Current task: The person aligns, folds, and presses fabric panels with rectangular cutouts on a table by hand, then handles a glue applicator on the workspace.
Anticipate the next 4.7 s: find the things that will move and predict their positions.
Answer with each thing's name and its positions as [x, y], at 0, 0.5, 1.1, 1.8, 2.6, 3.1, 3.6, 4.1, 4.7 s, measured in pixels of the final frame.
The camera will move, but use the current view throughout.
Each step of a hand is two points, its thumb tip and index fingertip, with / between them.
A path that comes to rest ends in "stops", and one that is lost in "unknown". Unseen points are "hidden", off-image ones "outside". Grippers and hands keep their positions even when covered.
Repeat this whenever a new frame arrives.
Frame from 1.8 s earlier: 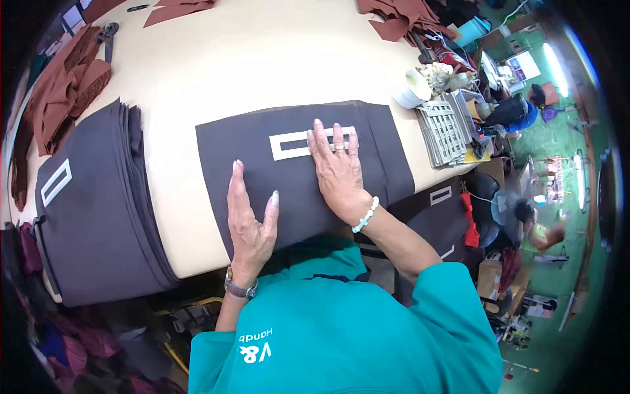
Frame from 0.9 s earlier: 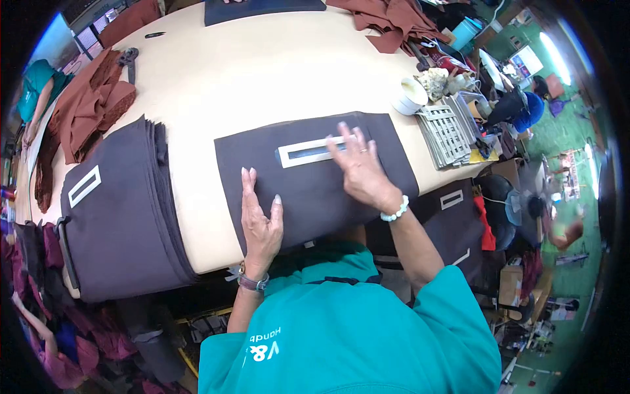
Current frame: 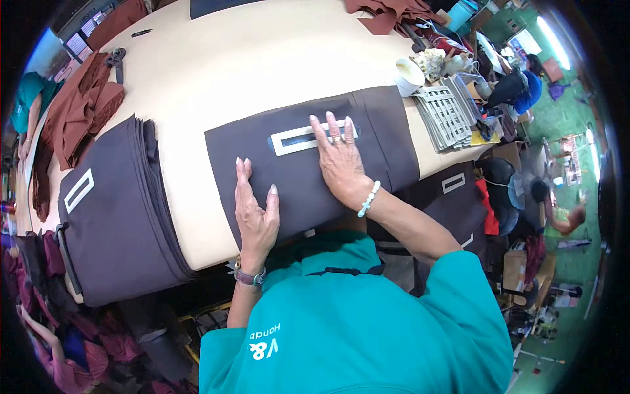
dark fabric panel with white-framed rectangular cutout: [310, 172] [312, 174] [322, 173] [290, 22] [295, 160] [291, 142] [288, 132] [307, 71] [262, 12]
left hand: [270, 190]/[238, 158] [271, 189]/[238, 159] [245, 224]/[231, 220] outside [234, 246]/[226, 218] [186, 143]/[182, 122] [190, 194]/[164, 180] [102, 76]/[90, 52] outside
right hand: [324, 157]/[322, 132] [288, 168]/[270, 142] [409, 170]/[429, 149] outside [404, 161]/[413, 128] [377, 85]/[393, 57] [394, 110]/[415, 90] [460, 46]/[462, 27] outside

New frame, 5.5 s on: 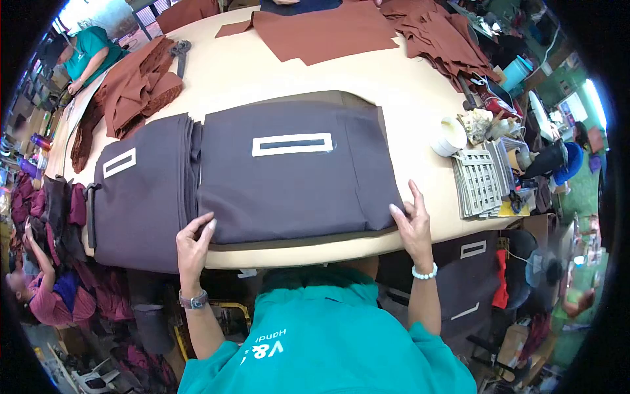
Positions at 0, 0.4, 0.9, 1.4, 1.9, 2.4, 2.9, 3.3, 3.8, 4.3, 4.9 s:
dark fabric panel with white-framed rectangular cutout: [295, 172] [305, 188] [308, 197] [311, 195] [305, 196] [311, 198] [313, 207] [313, 208] [311, 200] [310, 182] [305, 178]
light grey backing sheet: hidden hidden hidden hidden [358, 153] [413, 166] [440, 173] stops
left hand: [213, 225]/[212, 216] [227, 257]/[229, 240] [243, 212]/[241, 199] [244, 213]/[241, 199] [243, 213]/[242, 201] [242, 211]/[242, 199] [242, 212]/[241, 200] [245, 210]/[238, 193] [228, 163]/[228, 150] [222, 145]/[221, 133] [218, 143]/[217, 132]
right hand: [393, 206]/[411, 180] [411, 213]/[429, 184] [390, 179]/[411, 148] [398, 171]/[420, 150] [368, 155]/[398, 131] [432, 158]/[457, 138] [377, 165]/[408, 129] [386, 162]/[432, 136] [399, 136]/[419, 109] [384, 117]/[404, 94] [374, 106]/[391, 84]

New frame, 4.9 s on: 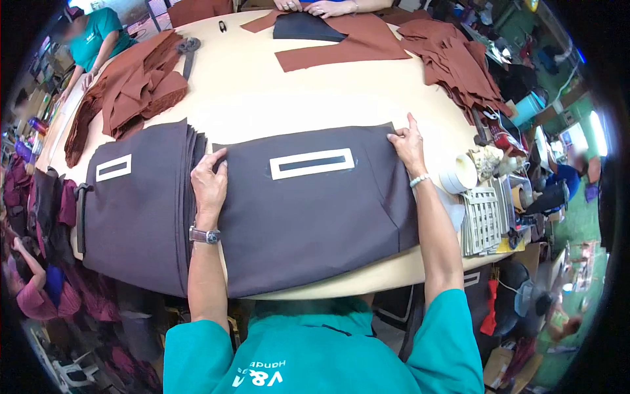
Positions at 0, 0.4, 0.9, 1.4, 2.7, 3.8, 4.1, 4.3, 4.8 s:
left hand: [223, 162]/[222, 149] [222, 159]/[220, 147] [222, 157]/[219, 146] [220, 158]/[219, 146] [229, 163]/[233, 156] [221, 167]/[222, 159] stops

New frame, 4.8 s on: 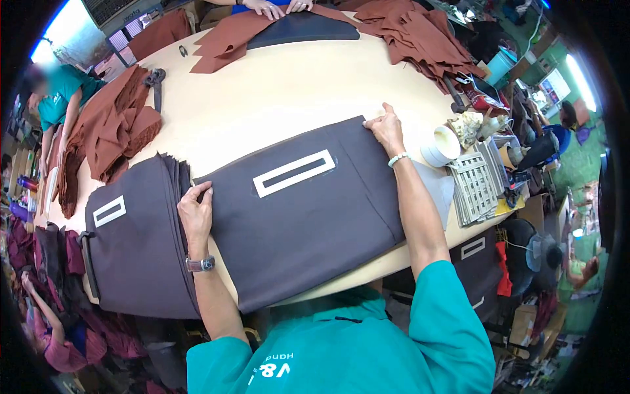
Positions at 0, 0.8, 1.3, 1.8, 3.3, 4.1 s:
dark fabric panel with white-framed rectangular cutout: [300, 211] [299, 216] [300, 215] [303, 217] [339, 228] [313, 233]
left hand: [208, 190]/[207, 182] [201, 195]/[197, 193] [202, 195]/[198, 191] [208, 197]/[205, 191] [363, 296]/[355, 258] [357, 303]/[345, 269]
right hand: [365, 124]/[384, 106] [366, 123]/[384, 104] [365, 123]/[383, 104] [365, 123]/[379, 100] [349, 275]/[358, 237] [409, 249]/[431, 223]

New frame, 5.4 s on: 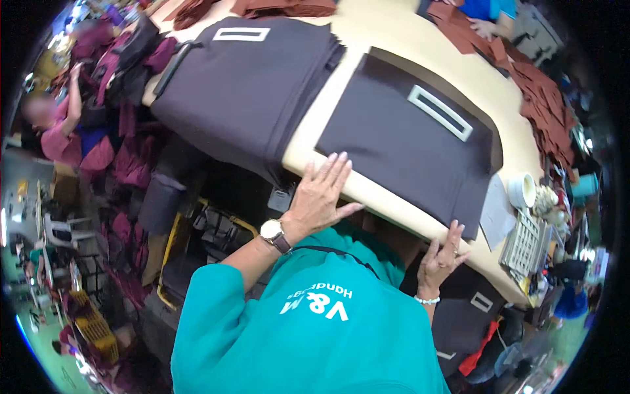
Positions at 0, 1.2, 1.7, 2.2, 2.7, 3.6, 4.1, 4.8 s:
dark fabric panel with white-framed rectangular cutout: [415, 143] [421, 136] [421, 149] [417, 143] [412, 145] [417, 140] [424, 155] [424, 155]
left hand: [360, 207]/[349, 162] [382, 102]/[364, 82] [382, 88]/[376, 77] [376, 75]/[372, 59] [361, 72]/[363, 68] [418, 203]/[429, 163] [417, 200]/[429, 164] [440, 223]/[451, 186]
right hand: [435, 238]/[455, 223] [502, 185]/[517, 180] [486, 162]/[507, 159] [490, 153]/[509, 151] [488, 148]/[511, 149] [477, 147]/[502, 140] [448, 238]/[476, 230] [522, 196]/[534, 198]

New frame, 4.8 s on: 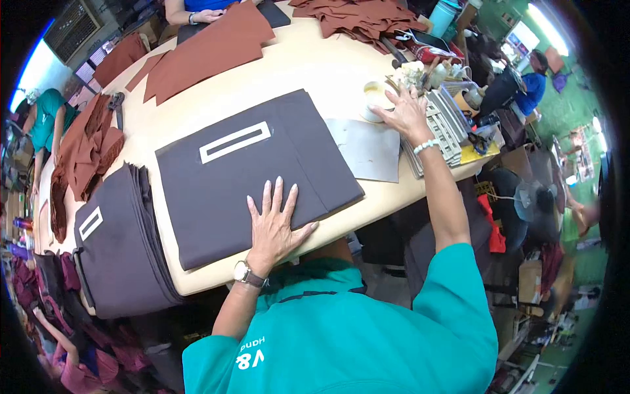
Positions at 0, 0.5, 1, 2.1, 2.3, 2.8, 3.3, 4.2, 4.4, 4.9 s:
dark fabric panel with white-framed rectangular cutout: [254, 179] [254, 179] [254, 179] [254, 179] [254, 179] [254, 179] [254, 179] [254, 179] [254, 179] [302, 167]
left hand: [314, 225]/[294, 187] [306, 223]/[290, 185] [331, 220]/[314, 190] [236, 233]/[214, 213] stops
right hand: [373, 110]/[391, 94] [388, 91]/[393, 87] [307, 139]/[281, 128] [294, 140]/[279, 118] unknown

